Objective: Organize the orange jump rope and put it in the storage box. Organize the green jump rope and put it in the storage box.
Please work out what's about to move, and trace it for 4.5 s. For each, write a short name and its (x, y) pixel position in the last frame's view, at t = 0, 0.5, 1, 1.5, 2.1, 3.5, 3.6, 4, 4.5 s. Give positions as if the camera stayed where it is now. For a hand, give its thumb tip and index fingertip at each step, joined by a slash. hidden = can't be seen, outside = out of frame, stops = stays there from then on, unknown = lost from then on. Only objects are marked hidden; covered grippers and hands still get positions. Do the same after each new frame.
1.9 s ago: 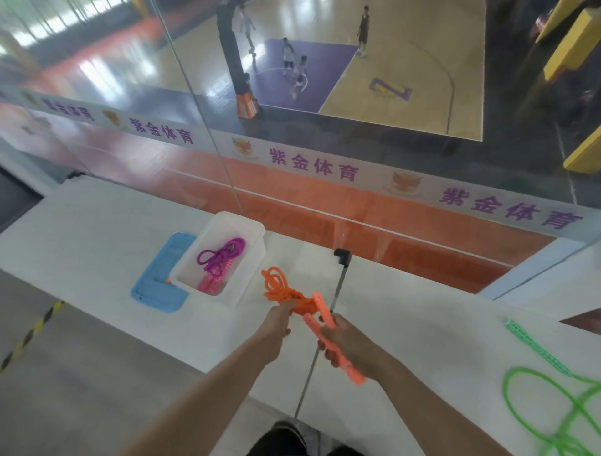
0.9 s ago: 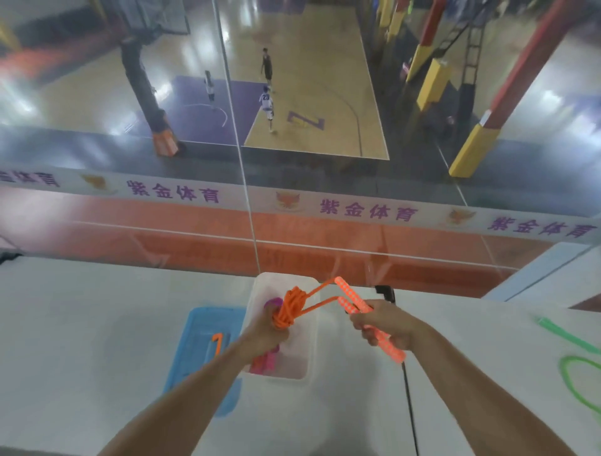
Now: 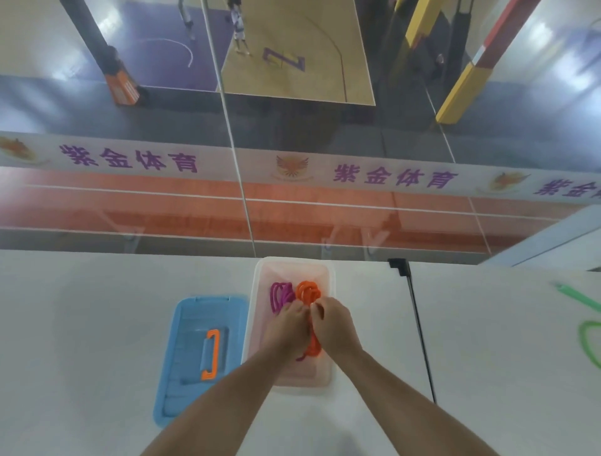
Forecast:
orange jump rope: (308, 296) (329, 309) (413, 392) hidden hidden hidden hidden hidden hidden
green jump rope: (587, 326) (587, 326) (587, 326) (587, 326) (569, 345) (586, 359) (586, 355) (588, 359) (577, 357)
left hand: (320, 330)/(314, 303) (323, 316)/(317, 302) (573, 395)/(566, 398) outside outside outside outside outside outside
right hand: (316, 303)/(314, 318) (371, 326)/(363, 336) outside/(580, 416) outside outside outside outside outside outside

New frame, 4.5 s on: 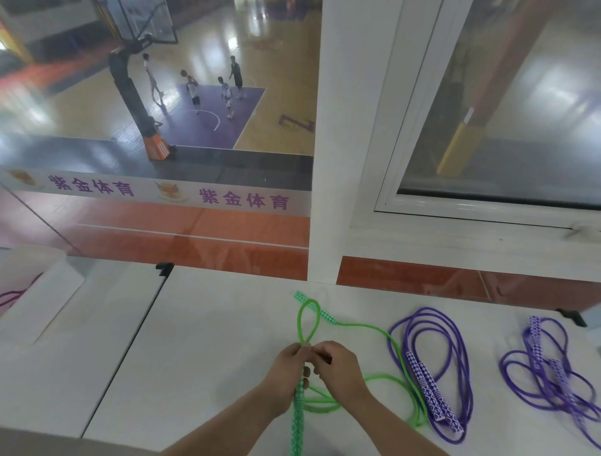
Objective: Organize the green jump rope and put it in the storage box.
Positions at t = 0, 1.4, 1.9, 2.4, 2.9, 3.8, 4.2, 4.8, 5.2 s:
green jump rope: (315, 367) (310, 369) (305, 366) (302, 369) (312, 372) (290, 358) (306, 350) (292, 355) (285, 353)
left hand: (306, 349)/(316, 360) (289, 347)/(299, 350) (296, 346)/(306, 355) (295, 341)/(304, 344) (313, 344)/(309, 358) (275, 337)/(279, 346) (306, 359)/(309, 366) (294, 349)/(301, 354) (280, 338)/(286, 344)
right hand: (310, 355)/(307, 359) (330, 345)/(327, 357) (316, 365)/(312, 373) (315, 380)/(317, 391) (320, 347)/(327, 361) (345, 352)/(337, 360) (316, 357)/(322, 374) (318, 367)/(320, 383) (320, 370)/(320, 385)

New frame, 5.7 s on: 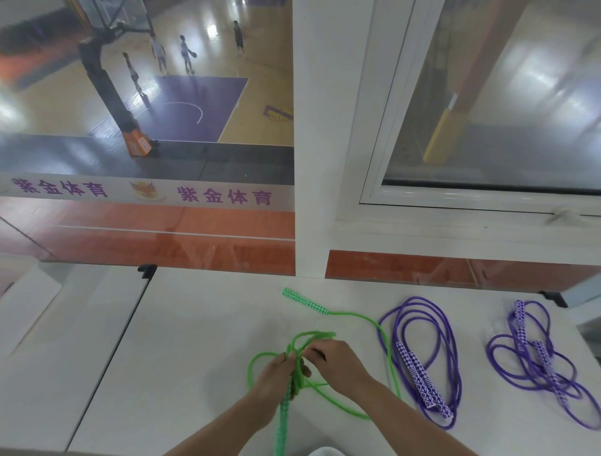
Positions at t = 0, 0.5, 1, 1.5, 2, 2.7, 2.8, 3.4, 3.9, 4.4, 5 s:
green jump rope: (298, 362) (296, 363) (231, 330) (290, 341) (247, 331) (272, 343) (259, 337) (304, 365) (232, 335) (287, 348) (255, 325)
left hand: (297, 355)/(304, 371) (310, 375)/(306, 384) (230, 327)/(233, 330) (293, 348)/(297, 356) (251, 328)/(263, 332) (275, 333)/(281, 335) (267, 331)/(269, 333) (319, 373)/(316, 387) (241, 330)/(244, 340) (295, 351)/(300, 365) (263, 317)/(267, 323)
right hand: (305, 349)/(311, 365) (303, 359)/(320, 373) (343, 338)/(352, 351) (302, 349)/(305, 363) (322, 362)/(323, 375) (303, 376)/(318, 390) (306, 375)/(317, 389) (313, 356)/(326, 371) (346, 348)/(353, 361) (304, 352)/(307, 368) (314, 352)/(317, 379)

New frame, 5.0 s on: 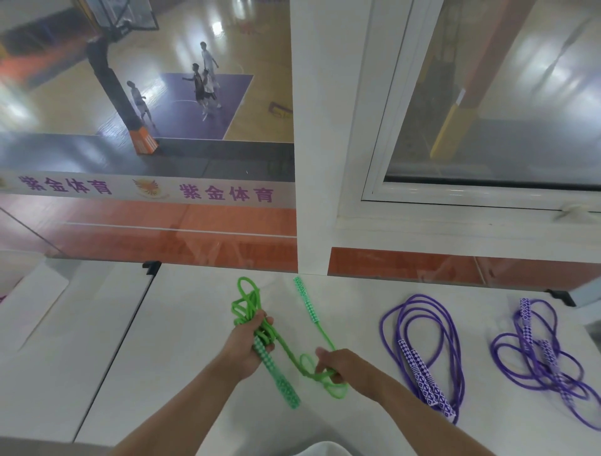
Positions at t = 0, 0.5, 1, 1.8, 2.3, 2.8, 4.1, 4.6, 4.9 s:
green jump rope: (255, 322) (245, 318) (291, 339) (222, 329) (282, 339) (253, 322) (272, 344) (319, 349) (275, 302)
left hand: (264, 314)/(268, 320) (253, 312)/(256, 317) (297, 345)/(297, 362) (232, 325)/(233, 330) (294, 340)/(298, 353) (264, 318)/(268, 327) (276, 362)/(271, 360) (303, 364)/(290, 365) (282, 321)/(277, 325)
right hand: (313, 349)/(317, 376) (304, 366)/(307, 380) (305, 358)/(309, 367) (349, 330)/(346, 344) (297, 343)/(296, 359) (304, 356)/(317, 375) (316, 365)/(326, 372) (317, 333)/(312, 337) (307, 341)/(301, 354)

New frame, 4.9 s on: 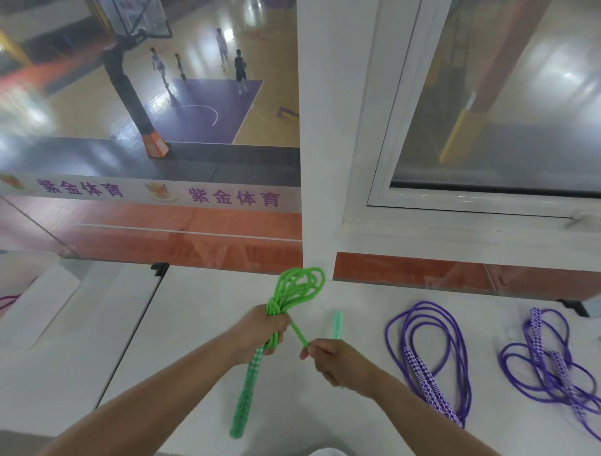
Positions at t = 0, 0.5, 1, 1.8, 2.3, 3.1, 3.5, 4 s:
green jump rope: (279, 306) (318, 369) (285, 308) (301, 299) (304, 360) (300, 336) (306, 329) (313, 326)
left hand: (286, 325)/(281, 328) (299, 369)/(300, 364) (283, 323)/(281, 326) (311, 320)/(305, 326) (283, 363)/(282, 358) (311, 349)/(312, 353) (312, 336)/(319, 342) (312, 342)/(318, 348)
right hand: (310, 346)/(304, 358) (319, 329)/(322, 333) (315, 345)/(313, 360) (331, 325)/(329, 341) (313, 356)/(315, 351) (315, 360)/(321, 380) (307, 352)/(315, 353) (314, 349)/(321, 343)

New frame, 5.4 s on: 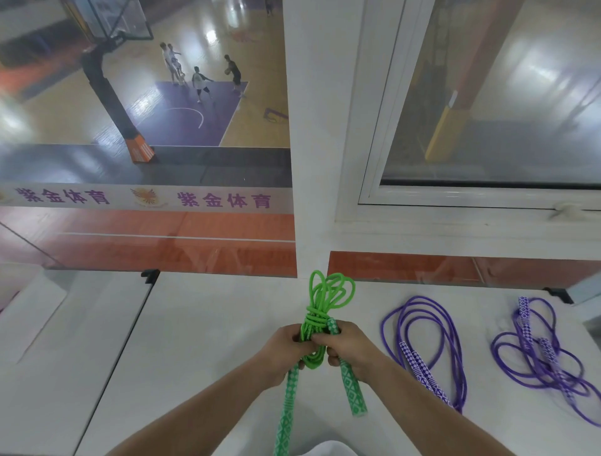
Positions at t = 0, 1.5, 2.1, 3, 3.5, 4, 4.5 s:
green jump rope: (316, 322) (327, 328) (328, 329) (321, 324) (323, 331) (319, 324) (318, 315)
left hand: (314, 349)/(318, 345) (323, 342)/(327, 343) (319, 353)/(319, 355) (317, 344)/(318, 339) (319, 362)/(322, 363) (299, 345)/(305, 348) (313, 344)/(303, 343)
right hand: (314, 340)/(313, 339) (330, 352)/(326, 346) (332, 351)/(332, 345) (327, 345)/(331, 341) (323, 352)/(325, 339) (327, 343)/(325, 339) (325, 331)/(328, 342)

